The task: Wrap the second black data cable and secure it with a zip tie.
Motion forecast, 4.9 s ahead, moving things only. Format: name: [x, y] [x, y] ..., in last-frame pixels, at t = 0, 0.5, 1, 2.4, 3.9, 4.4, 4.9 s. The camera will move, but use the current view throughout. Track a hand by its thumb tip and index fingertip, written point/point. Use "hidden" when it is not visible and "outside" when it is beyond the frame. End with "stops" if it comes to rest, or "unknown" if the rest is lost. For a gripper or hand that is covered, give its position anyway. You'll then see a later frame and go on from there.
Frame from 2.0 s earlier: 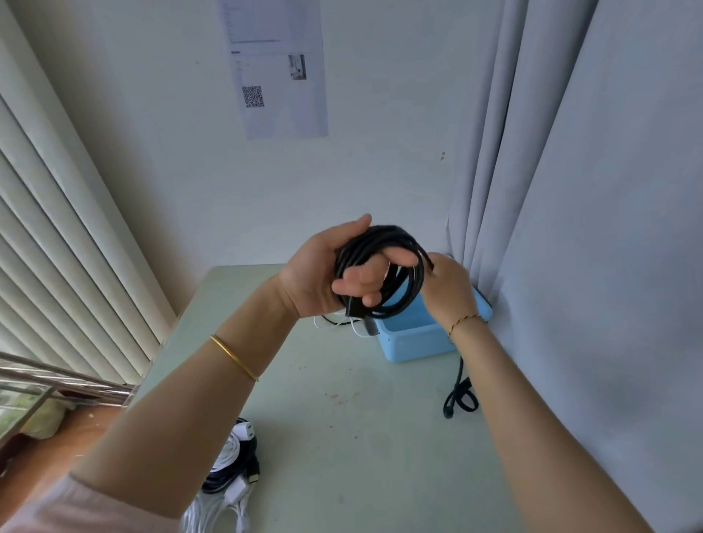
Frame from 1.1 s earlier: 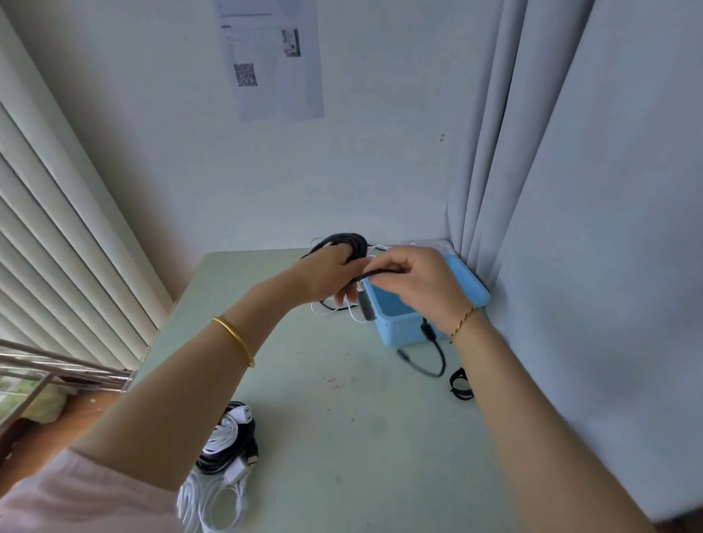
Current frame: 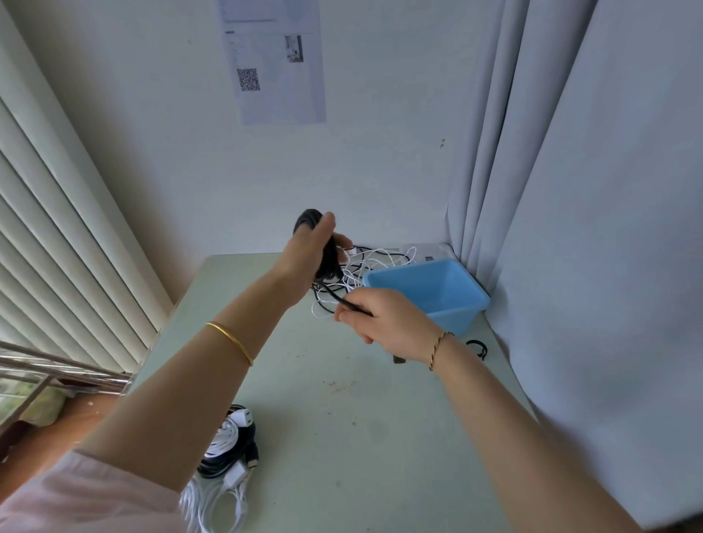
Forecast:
black data cable: [322, 245] [364, 299] [386, 328] [386, 347] [362, 370] [364, 389] [360, 385]
black cable tie: [464, 384] [464, 384] [464, 384] [420, 384] [407, 373] [403, 350] [397, 350]
black cable tie: [464, 384] [464, 384] [464, 384] [427, 380] [427, 372] [423, 351] [447, 356]
left hand: [332, 216]/[342, 237] [384, 254]/[388, 292] [387, 295]/[394, 314] [388, 310]/[384, 321] [378, 336]/[370, 342] [388, 358]/[391, 368] [384, 351]/[389, 366]
right hand: [339, 309]/[347, 322] [387, 258]/[389, 259] [401, 319]/[396, 287] [433, 381]/[429, 380] [431, 388]/[426, 363] [423, 368]/[420, 344] [453, 373]/[456, 362]

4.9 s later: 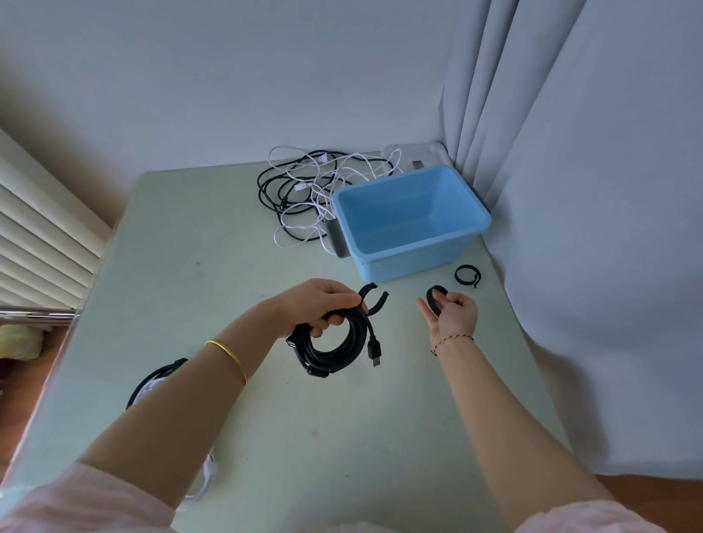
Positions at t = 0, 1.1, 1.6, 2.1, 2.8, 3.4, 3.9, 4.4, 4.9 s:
black data cable: [331, 340] [322, 333] [316, 321] [310, 315] [319, 310] [319, 305] [323, 292] [325, 297] [327, 288]
black cable tie: [372, 300] [362, 285] [361, 263] [343, 301] [338, 279] [336, 262] [342, 243] [336, 262] [349, 237]
black cable tie: [436, 299] hidden [425, 328] stops
left hand: [358, 298]/[364, 314] [342, 283]/[350, 297] [332, 268]/[328, 289] [325, 255]/[324, 279] [341, 252]/[323, 266] [330, 243]/[330, 270] [326, 234]/[333, 257] [335, 241]/[336, 249] [338, 250]/[338, 232]
right hand: [440, 308]/[444, 297] [363, 306]/[364, 279] [376, 259]/[389, 259] [336, 315]/[346, 294] [327, 290]/[346, 290] [328, 269]/[348, 267] [341, 245]/[348, 243] [336, 246]/[335, 235] [342, 230]/[342, 236]

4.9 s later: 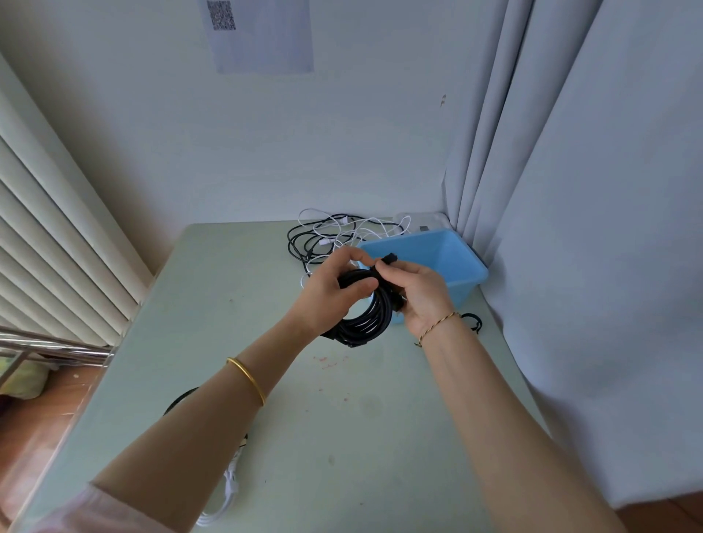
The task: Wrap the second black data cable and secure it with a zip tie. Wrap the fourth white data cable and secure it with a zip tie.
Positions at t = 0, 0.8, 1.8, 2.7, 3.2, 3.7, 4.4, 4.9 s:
black data cable: [360, 309] [358, 311] [358, 302] [338, 310] [298, 339] [273, 344] [267, 381] [267, 381]
black cable tie: [383, 266] [377, 265] [363, 266] [345, 277] [303, 309] [282, 349] [279, 392] [279, 392]
left hand: [370, 280]/[371, 266] [367, 277]/[361, 274] [353, 262]/[363, 267] [343, 297]/[339, 282] [301, 321]/[297, 305] [260, 365]/[281, 339] [257, 337]/[278, 334] [256, 293]/[269, 290]
right hand: [374, 264]/[375, 268] [372, 259]/[369, 259] [375, 266]/[363, 256] [354, 275]/[352, 268] [312, 314]/[313, 303] [288, 338]/[295, 343] [305, 381]/[302, 381] [325, 288]/[324, 259]

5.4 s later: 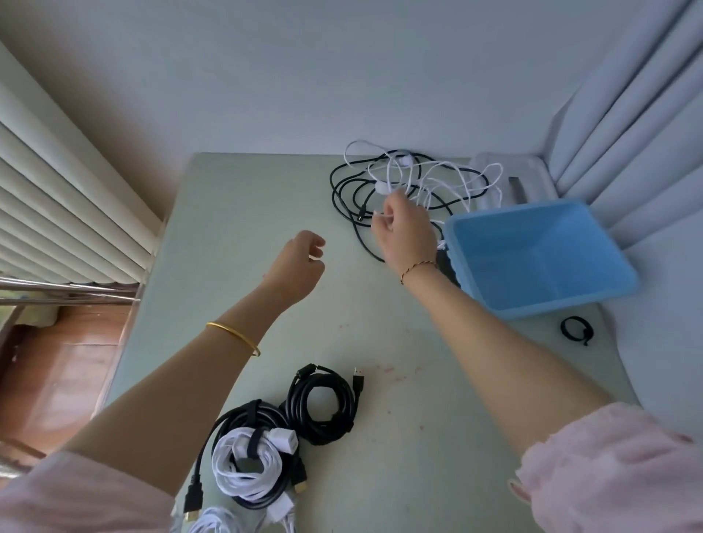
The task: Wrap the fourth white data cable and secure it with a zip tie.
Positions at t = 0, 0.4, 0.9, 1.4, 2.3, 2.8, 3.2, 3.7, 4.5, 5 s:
white data cable: [406, 190] [465, 197] [597, 256] [535, 301] [495, 378] [494, 271] [506, 287] [529, 314] [493, 282] [538, 301]
left hand: [313, 263]/[324, 244] [403, 264]/[368, 186] [490, 312]/[501, 356] [513, 372]/[529, 415] [538, 297]/[576, 333] [538, 39]/[661, 27] [588, 104]/[664, 116] [695, 310]/outside [549, 100]/[598, 20] [620, 280]/[622, 229]
right hand: [383, 212]/[388, 220] [568, 112]/[588, 132] outside [675, 277]/[684, 293] [515, 329]/[533, 269] [525, 387]/[517, 393] [510, 424]/[519, 405] [636, 246]/[588, 260] [542, 451]/[520, 464] outside

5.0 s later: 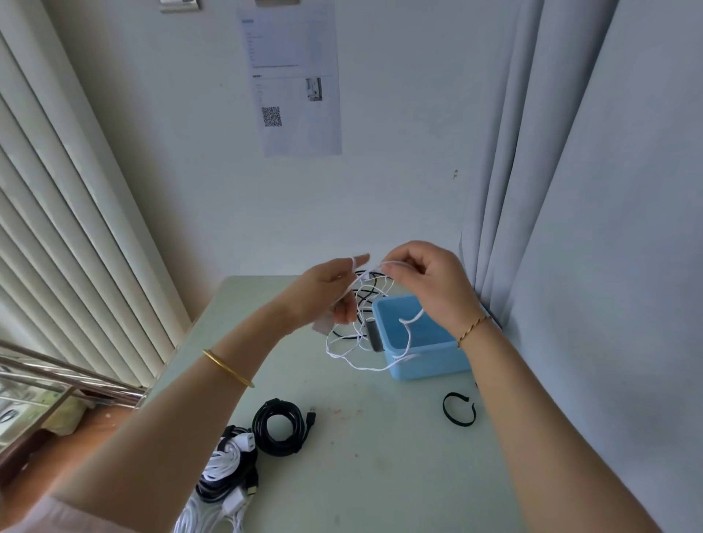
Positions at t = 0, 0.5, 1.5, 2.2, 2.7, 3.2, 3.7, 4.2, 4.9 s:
white data cable: [354, 295] [356, 279] [353, 289] [343, 275] [354, 297] [357, 288] [346, 271] [364, 301] [341, 269]
left hand: [355, 269]/[369, 259] [363, 231]/[392, 225] [352, 267]/[367, 245] [333, 234]/[344, 223] [346, 287]/[344, 300] [359, 254]/[403, 258] [341, 240]/[354, 236] [375, 278]/[383, 294] [337, 227]/[372, 236]
right hand: [383, 266]/[383, 267] [359, 302]/[349, 314] [382, 288]/[378, 294] [352, 324]/[339, 336] [384, 268]/[379, 260] [375, 270]/[365, 285] [359, 333]/[352, 341] [388, 272]/[383, 270] [374, 316]/[385, 326]

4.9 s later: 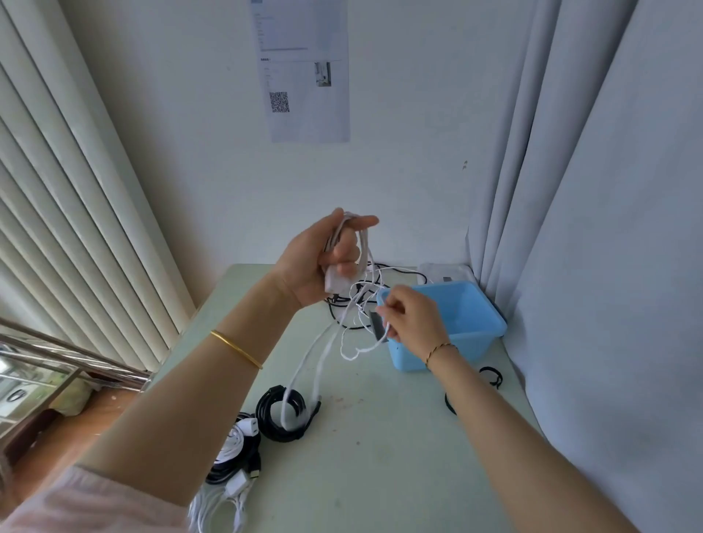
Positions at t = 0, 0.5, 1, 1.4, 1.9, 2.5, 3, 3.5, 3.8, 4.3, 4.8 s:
white data cable: [348, 257] [337, 236] [350, 261] [352, 268] [362, 277] [335, 263] [361, 295] [343, 266] [353, 281] [353, 271] [343, 258]
left hand: [345, 215]/[381, 225] [328, 193]/[358, 204] [343, 220]/[369, 237] [344, 232]/[364, 247] [362, 239]/[381, 250] [336, 236]/[345, 242] [382, 281]/[388, 303] [335, 232]/[340, 246] [351, 248]/[354, 262] [347, 240]/[357, 246] [324, 227]/[339, 228]
right hand: [380, 306]/[390, 316] [416, 418]/[421, 422] [424, 348]/[424, 359] [475, 316]/[461, 307] [380, 273]/[371, 287] [376, 337]/[365, 338] [397, 261]/[398, 259] [398, 346]/[385, 346] [396, 338]/[395, 303] [383, 295]/[373, 299] [387, 300]/[386, 317]

